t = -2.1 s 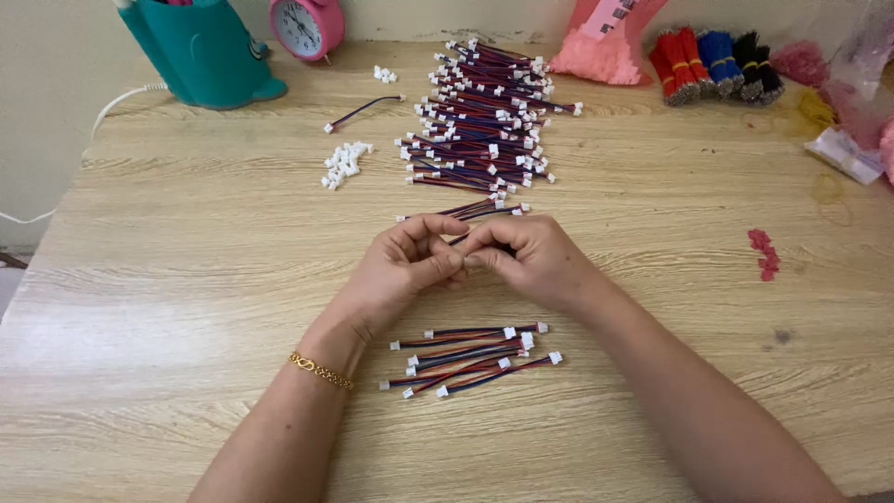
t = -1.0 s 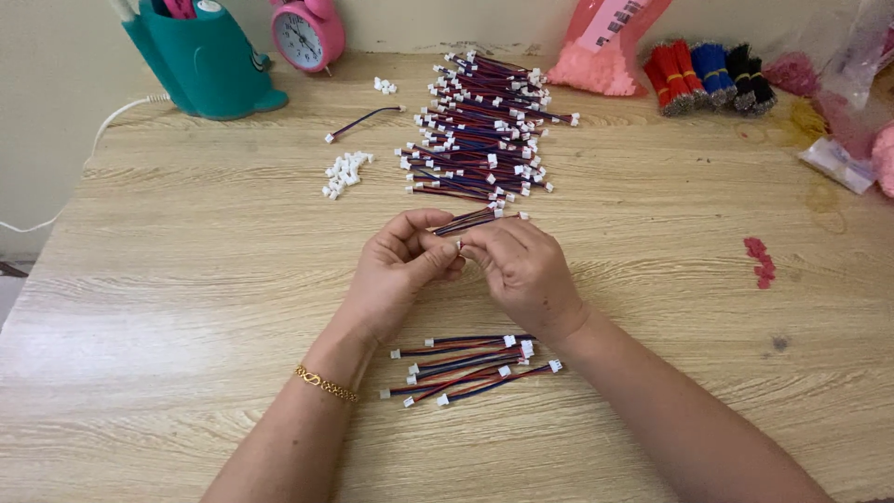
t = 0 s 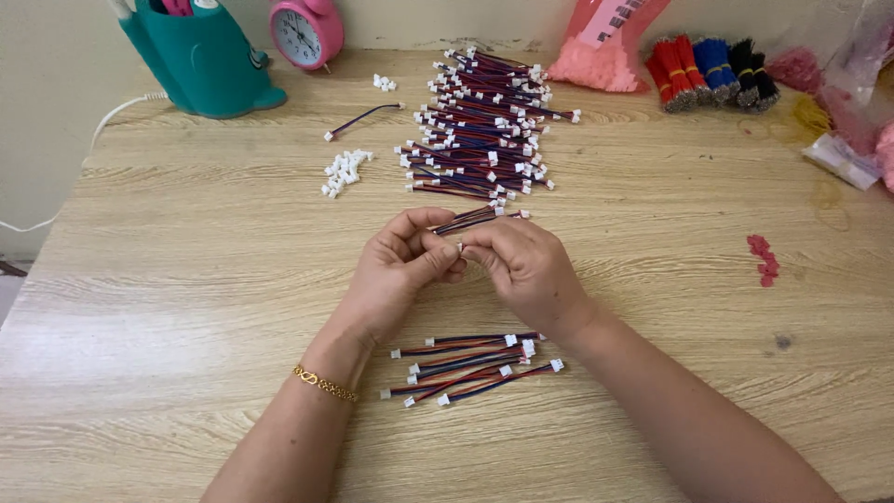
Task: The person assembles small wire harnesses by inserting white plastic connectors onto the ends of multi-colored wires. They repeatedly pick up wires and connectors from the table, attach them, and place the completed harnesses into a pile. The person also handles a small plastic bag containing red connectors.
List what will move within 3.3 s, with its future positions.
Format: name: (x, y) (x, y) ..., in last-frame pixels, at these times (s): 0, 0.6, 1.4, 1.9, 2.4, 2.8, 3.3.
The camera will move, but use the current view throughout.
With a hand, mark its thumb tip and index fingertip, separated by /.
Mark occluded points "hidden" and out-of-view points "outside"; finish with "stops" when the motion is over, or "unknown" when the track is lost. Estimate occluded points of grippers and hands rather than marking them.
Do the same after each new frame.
left hand: (454, 247)/(448, 218) (449, 250)/(444, 219) (453, 248)/(449, 216) (457, 252)/(459, 223) (424, 242)/(427, 227) (401, 238)/(408, 224) (312, 323)/(319, 319)
right hand: (464, 243)/(456, 245) (465, 246)/(455, 245) (465, 246)/(454, 242) (465, 255)/(455, 247) (482, 239)/(472, 227) (604, 263)/(596, 255) (572, 305)/(561, 291)

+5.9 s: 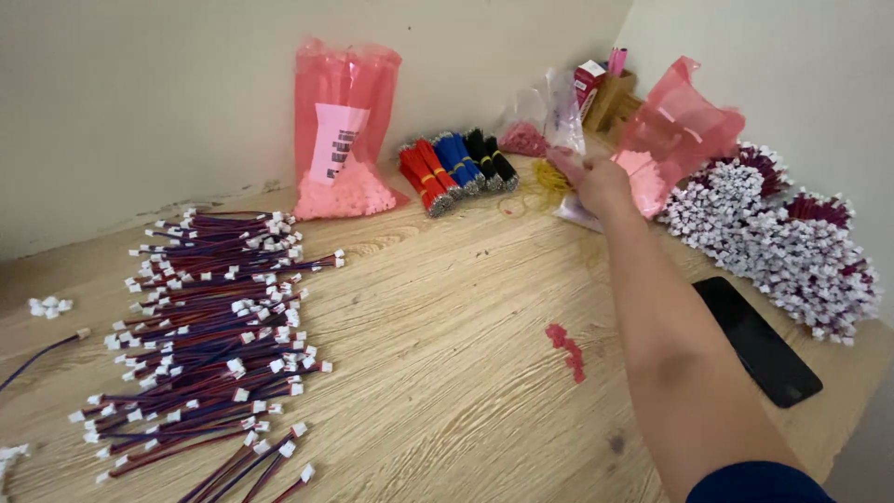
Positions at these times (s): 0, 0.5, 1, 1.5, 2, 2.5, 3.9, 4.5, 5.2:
clear plastic bag of red connectors: (576, 212) (575, 214) (603, 202) hidden hidden hidden outside outside outside
right hand: (561, 166)/(577, 174) (571, 223)/(582, 208) (592, 193)/(597, 182) outside outside outside outside outside outside

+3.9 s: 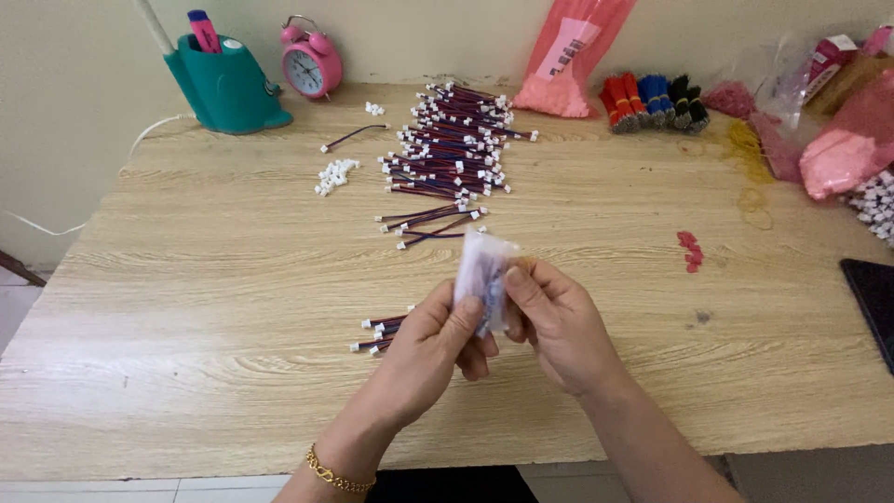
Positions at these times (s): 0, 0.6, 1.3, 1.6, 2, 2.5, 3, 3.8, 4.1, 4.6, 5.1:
clear plastic bag of red connectors: (485, 279) (522, 257) (554, 247) (541, 258) (549, 268) (552, 231) (593, 240) (570, 225) (575, 230) (558, 231) (561, 182)
yellow rubber band: (524, 263) hidden hidden hidden hidden hidden (744, 260) stops
left hand: (473, 299)/(486, 311) (517, 299)/(510, 256) (498, 253)/(510, 262) (538, 259)/(498, 227) (529, 270)/(542, 260) (531, 240)/(531, 239) (566, 241)/(561, 243) (507, 222)/(492, 208) (588, 206)/(541, 207) (558, 225)/(550, 214) (584, 211)/(589, 213)
right hand: (513, 274)/(497, 278) (559, 242)/(559, 265) (567, 242)/(546, 257) (563, 253)/(550, 265) (595, 224)/(586, 225) (678, 211)/(680, 210) (760, 230)/(776, 218) (609, 228)/(614, 229) (576, 238)/(589, 241) (587, 255)/(605, 214) (600, 235)/(584, 230)

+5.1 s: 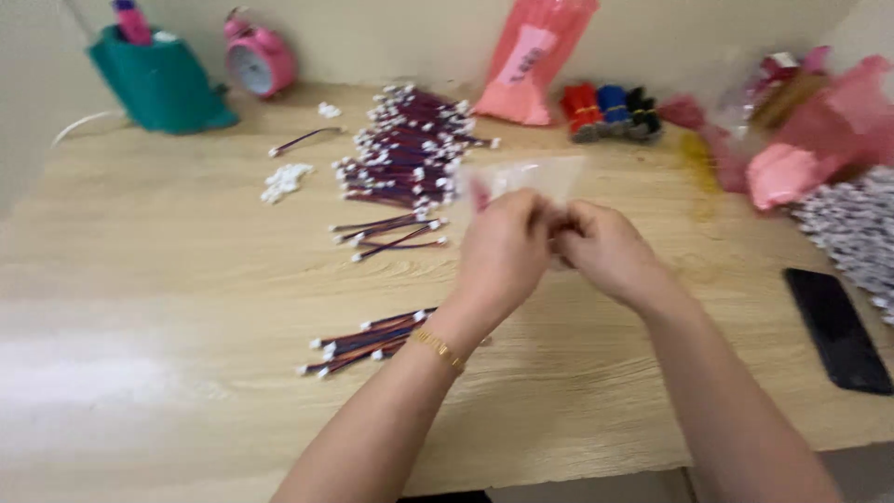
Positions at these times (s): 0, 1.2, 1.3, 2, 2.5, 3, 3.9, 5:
clear plastic bag of red connectors: (520, 189) (552, 220) (555, 218) (566, 207) stops
multi-colored wire harness: hidden (410, 313) (410, 313) (411, 311) (426, 315) (421, 315) (390, 294) (411, 285)
left hand: (543, 219)/(548, 220) (380, 270)/(386, 256) (365, 300)/(370, 281) (377, 346)/(377, 315) (382, 350)/(385, 320) (351, 286)/(359, 279) (369, 297)/(379, 293) (363, 277)/(371, 269)
right hand: (560, 243)/(544, 237) (544, 208)/(554, 212) (540, 206)/(554, 211) (600, 195)/(612, 210) (499, 257)/(497, 255) (451, 268)/(443, 259) (401, 291)/(408, 292) (476, 226)/(475, 224)

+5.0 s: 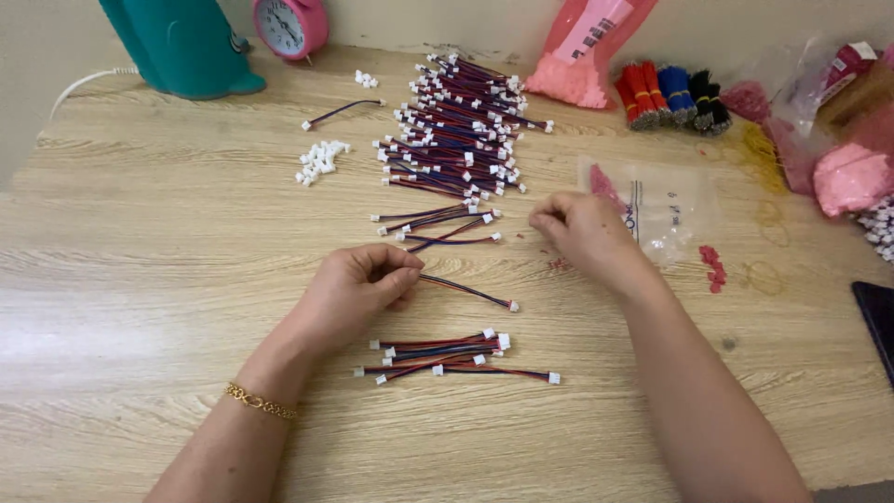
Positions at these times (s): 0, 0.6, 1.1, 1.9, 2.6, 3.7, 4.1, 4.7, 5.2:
multi-colored wire harness: (465, 288) (464, 284) (416, 242) (411, 247) (405, 249) (411, 254) stops
left hand: (413, 277)/(420, 268) (412, 275)/(419, 266) (397, 248)/(395, 232) (395, 245)/(389, 225) (397, 246)/(392, 220) (402, 253)/(399, 223) (407, 259)/(407, 230) (405, 254)/(402, 223) (406, 250)/(400, 220)
right hand: (536, 224)/(534, 221) (515, 226)/(524, 227) (427, 255)/(418, 237) (399, 252)/(395, 241) (400, 249)/(393, 254) (412, 258)/(411, 256) (414, 264)/(412, 263) (410, 257)/(405, 255) (417, 258)/(405, 249)

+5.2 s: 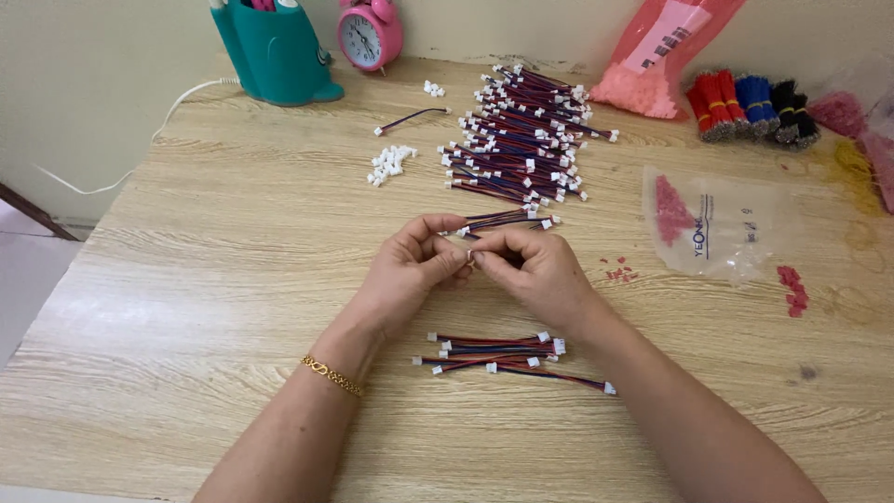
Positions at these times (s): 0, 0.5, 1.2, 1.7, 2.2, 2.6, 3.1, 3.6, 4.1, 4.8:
multi-colored wire harness: (474, 257) (477, 248) (502, 238) (502, 238) (502, 238) (502, 238) (502, 238) hidden hidden hidden
multi-colored wire harness: hidden hidden (477, 272) (490, 256) (506, 278) (504, 276) (506, 270) (502, 263) (476, 238) (464, 237)
multi-colored wire harness: hidden hidden (455, 268) (499, 321) (434, 378) stops
left hand: (466, 251)/(462, 223) (452, 230)/(449, 211) (451, 227)/(464, 233) (470, 264)/(473, 249) (460, 257)/(464, 248) (457, 252)/(459, 247) (459, 251)/(460, 245) (451, 239)/(454, 232) (440, 229)/(440, 223) (447, 232)/(442, 216)
right hand: (477, 259)/(467, 250) (467, 265)/(461, 238) (491, 278)/(488, 275) (498, 258)/(494, 261) (528, 242)/(516, 235) (610, 258)/(611, 256) (596, 240)/(608, 244) (492, 242)/(493, 222) (453, 242)/(455, 229) (452, 242)/(456, 232)

